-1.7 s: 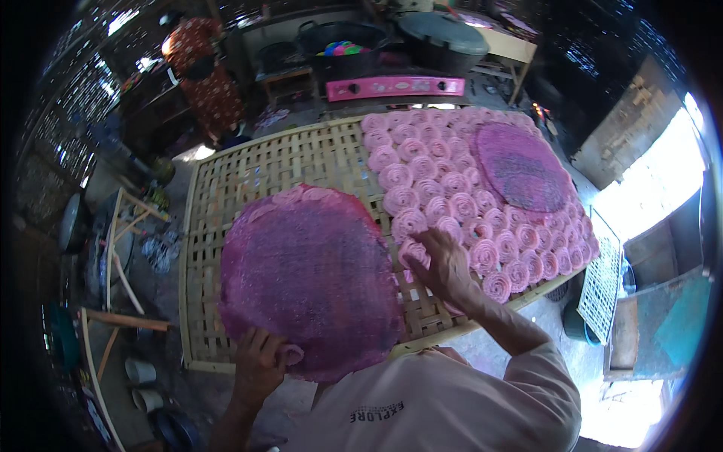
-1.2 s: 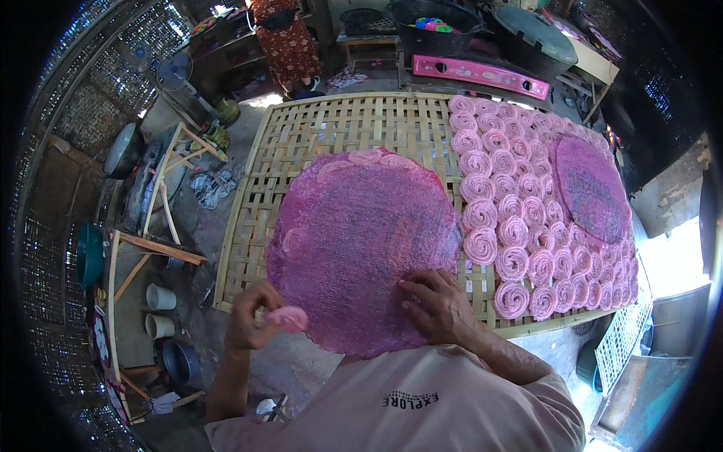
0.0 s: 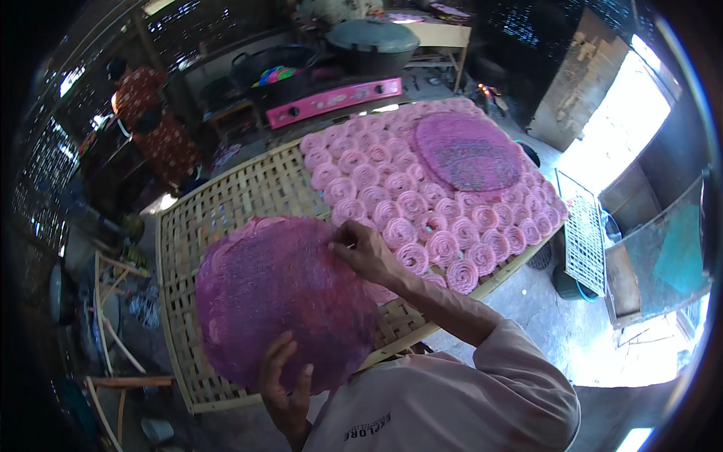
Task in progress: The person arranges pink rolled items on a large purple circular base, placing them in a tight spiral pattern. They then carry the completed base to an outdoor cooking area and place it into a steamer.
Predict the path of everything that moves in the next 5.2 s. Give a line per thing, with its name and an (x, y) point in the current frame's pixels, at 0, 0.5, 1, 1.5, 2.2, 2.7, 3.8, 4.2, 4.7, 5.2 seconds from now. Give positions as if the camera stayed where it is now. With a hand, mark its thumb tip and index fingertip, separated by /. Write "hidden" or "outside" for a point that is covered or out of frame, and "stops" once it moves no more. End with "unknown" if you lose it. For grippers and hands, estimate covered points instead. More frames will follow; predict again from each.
purple round mesh mat: (287, 301) (452, 152) (467, 151) stops
pink dough rosette: hidden (276, 298) (276, 292) (328, 303) (398, 313) stops
pink dough rosette: hidden (321, 299) (321, 299) (321, 299) (332, 313) (325, 300) (292, 155) (292, 152) (292, 152) hidden
pink dough rosette: hidden (294, 257) (294, 257) (294, 257) (294, 257) (294, 257) (278, 245) (295, 179) (293, 169) hidden
pink dough rosette: hidden (272, 227) (272, 227) (272, 227) (272, 227) (272, 227) (272, 227) (278, 225) (284, 205) (273, 160)
left hand: (313, 369)/(297, 346) (289, 340)/(272, 319) (304, 299)/(295, 286) (339, 336)/(345, 319) (328, 304)/(339, 297) (327, 292)/(334, 280) (281, 243)/(272, 236) (274, 227)/(266, 212) (287, 213)/(268, 195) (247, 228)/(242, 223)
right hand: (339, 242)/(346, 237) (510, 148)/(511, 145) (493, 163)/(501, 150) (354, 311)/(348, 314) (408, 314)/(412, 302) (343, 310)/(345, 291) (292, 157)/(294, 153) (293, 174)/(291, 172) (280, 201)/(285, 211) (275, 151)/(271, 142)

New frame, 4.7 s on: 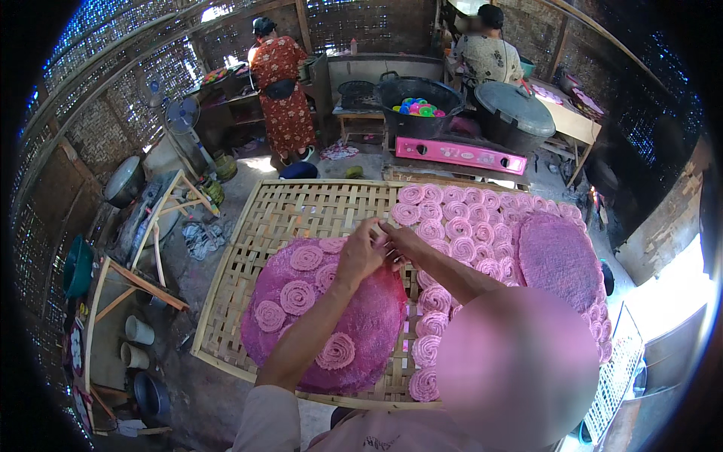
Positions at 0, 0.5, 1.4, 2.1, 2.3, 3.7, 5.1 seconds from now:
purple round mesh mat: (324, 315) (324, 315) (324, 315) (324, 315) (324, 315) (320, 313) (272, 307)
pink dough rosette: (382, 238) (388, 190) (387, 190) (387, 190) (387, 190) (387, 190) hidden
pink dough rosette: (332, 244) (338, 237) (379, 208) (380, 207) (380, 207) (380, 207) hidden
pink dough rosette: (306, 258) (306, 258) (309, 257) (396, 234) (406, 231) hidden hidden
pink dough rosette: (328, 278) (328, 278) (328, 278) (335, 280) (339, 280) (357, 228) hidden
pink dough rosette: (297, 297) (297, 297) (297, 297) (297, 297) (297, 297) (297, 297) (422, 249)
pink dough rosette: (269, 315) (269, 315) (269, 315) (269, 315) (269, 315) (269, 315) (219, 293)
left hand: (382, 248)/(373, 223) (338, 240)/(337, 233) (300, 259)/(300, 247) (327, 282)/(332, 259) (331, 276)/(336, 255) (266, 328)/(256, 307) (227, 290)/(228, 277)
right hand: (380, 232)/(380, 242) (394, 182)/(393, 172) (379, 205)/(385, 192) (409, 226)/(407, 224) (414, 219)/(414, 214) (351, 385)/(361, 373) (416, 247)/(423, 245)

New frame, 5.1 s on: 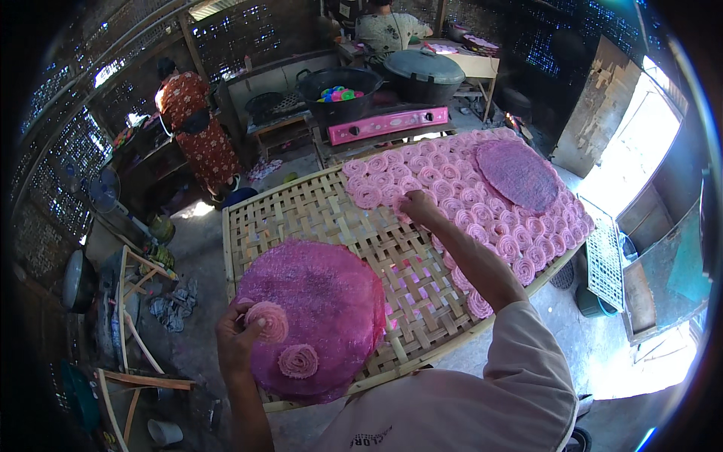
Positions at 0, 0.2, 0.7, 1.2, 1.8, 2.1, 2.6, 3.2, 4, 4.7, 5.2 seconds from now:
purple round mesh mat: (308, 319) (308, 319) (308, 319) (308, 319) (308, 319) (308, 319) (308, 319) (308, 319) (430, 198) (512, 180) (512, 180)
pink dough rosette: (267, 322) (287, 311) (308, 296) (389, 237) hidden hidden hidden hidden hidden hidden hidden
pink dough rosette: (298, 360) (298, 360) (298, 360) (304, 360) (292, 355) (373, 281) (407, 228) hidden hidden hidden hidden
pink dough rosette: hidden hidden hidden (247, 314) (247, 314) (247, 314) (225, 310) (380, 242) (382, 237) stops
pink dough rosette: hidden hidden hidden hidden hidden hidden hidden hidden (352, 287) (353, 289) (405, 261)
left hand: (262, 322)/(256, 308) (278, 310)/(272, 296) (299, 295)/(292, 279) (303, 354)/(294, 330) (304, 353)/(290, 338) (312, 327)/(297, 306) (222, 306)/(217, 296) (287, 319)/(271, 297) (285, 318)/(267, 295) (343, 301)/(338, 279) (332, 269)/(329, 248)
right hand: (401, 205)/(403, 203) (397, 203)/(398, 199) (394, 210)/(401, 197) (385, 235)/(379, 236) (358, 261)/(358, 261) (380, 274)/(372, 276) (413, 223)/(414, 208) (377, 234)/(376, 229) (497, 181)/(496, 181) (478, 207)/(479, 191) (404, 257)/(403, 254)

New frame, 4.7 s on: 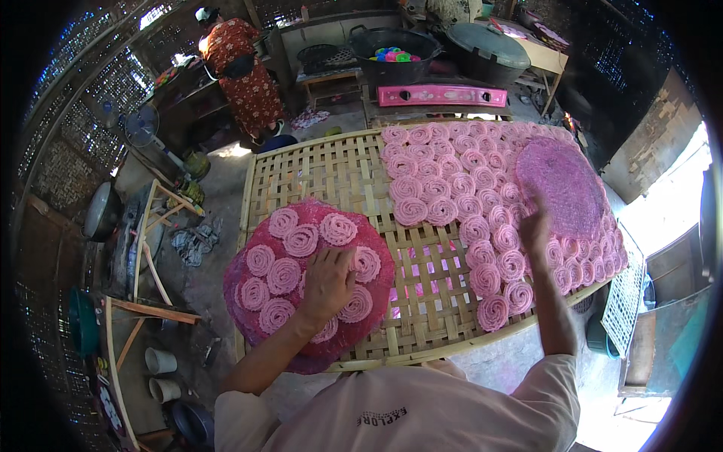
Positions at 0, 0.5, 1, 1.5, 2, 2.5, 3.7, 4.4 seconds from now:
pink dough rosette: (363, 263) (427, 245) (447, 232) (453, 230) (453, 230) (453, 230) hidden hidden
pink dough rosette: (338, 228) (346, 227) (353, 228) (416, 238) (421, 235) (421, 235) (421, 235) hidden
pink dough rosette: (355, 303) (355, 303) (355, 303) (356, 302) (371, 295) (450, 256) (454, 259) hidden
pink dough rosette: (319, 284) (319, 284) (319, 284) (319, 284) (319, 284) (321, 284) (422, 263) (423, 264)
pink dough rosette: (323, 328) (323, 328) (323, 328) (323, 328) (323, 328) (323, 328) (318, 324) (451, 290)
left hand: (351, 273)/(351, 249) (347, 237)/(349, 214) (347, 227)/(346, 195) (354, 292)/(360, 268) (375, 308)/(372, 295) (311, 279)/(322, 257) (316, 324)/(325, 302) (287, 322)/(296, 307)
right hand: (518, 206)/(523, 189) (427, 240)/(428, 236) (450, 224)/(461, 207) (418, 240)/(423, 228) (405, 270)/(414, 262) (457, 254)/(459, 242) (410, 282)/(417, 273) (459, 286)/(462, 274)

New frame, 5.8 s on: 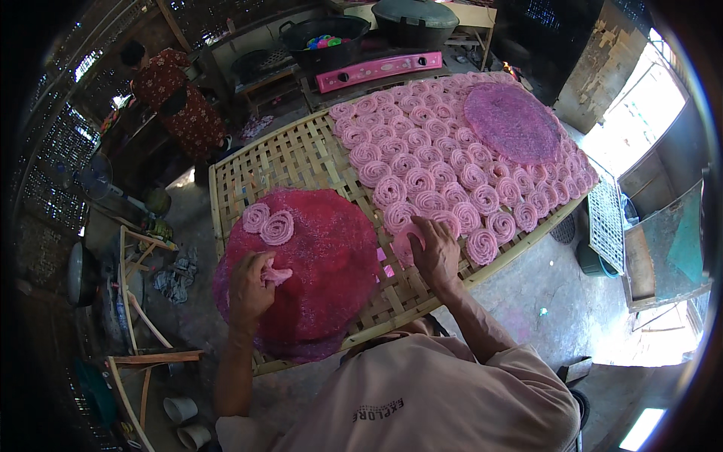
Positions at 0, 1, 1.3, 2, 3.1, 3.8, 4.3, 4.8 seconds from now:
pink dough rosette: (275, 275) (413, 272) (452, 259) (458, 254) hidden hidden hidden hidden
pink dough rosette: hidden (329, 294) (334, 291) (424, 276) hidden hidden hidden hidden
pink dough rosette: (277, 227) (277, 227) (277, 227) (277, 227) (262, 216) (307, 152) (325, 116) (308, 112)
pink dough rosette: (255, 217) (255, 217) (255, 217) (255, 217) (247, 219) (253, 199) (272, 197) (306, 163)
left hand: (271, 277)/(271, 257) (328, 290)/(329, 281) (330, 292)/(328, 282) (371, 291)/(368, 272) (257, 228)/(256, 216) (237, 196)/(246, 192) (257, 190)/(264, 190) (278, 197)/(260, 187)
right hand: (413, 235)/(417, 218) (419, 271)/(421, 262) (462, 258)/(468, 248) (428, 276)/(430, 261) (282, 232)/(279, 222) (307, 151)/(306, 154) (328, 112)/(328, 100) (299, 156)/(301, 160)

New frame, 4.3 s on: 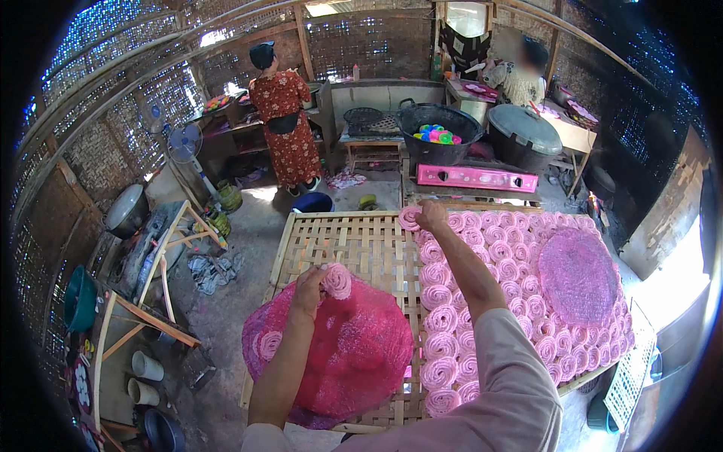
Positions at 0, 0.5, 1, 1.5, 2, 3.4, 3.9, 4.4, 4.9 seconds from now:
red round mesh mat: (333, 347) (333, 347) (333, 347) (333, 347) (333, 347) (378, 290) (574, 268) (556, 286) (556, 286)
pink dough rosette: (411, 217) (397, 221) stops
pink dough rosette: (336, 280) (378, 258) (404, 237) stops
pink dough rosette: (270, 345) (270, 345) (272, 350) (270, 345) (334, 309) hidden hidden hidden hidden
pink dough rosette: hidden hidden hidden hidden hidden hidden (370, 320) (361, 323) (389, 307)
pink dough rosette: hidden hidden hidden hidden hidden hidden (348, 298) (346, 297) (337, 281)
left hand: (324, 267)/(330, 268) (341, 283)/(328, 264) (271, 360)/(263, 342) (271, 355)/(269, 340) (303, 337)/(295, 317) (290, 392)/(276, 372) (312, 355)/(304, 334) (348, 310)/(348, 294) (337, 273)/(337, 273)
right hand: (415, 213)/(420, 200) (374, 250)/(375, 252) (405, 229)/(408, 217) (348, 309)/(342, 292) (333, 303)/(330, 297) (431, 247)/(431, 249) (609, 286)/(609, 284) (356, 332)/(368, 311) (393, 295)/(397, 297)

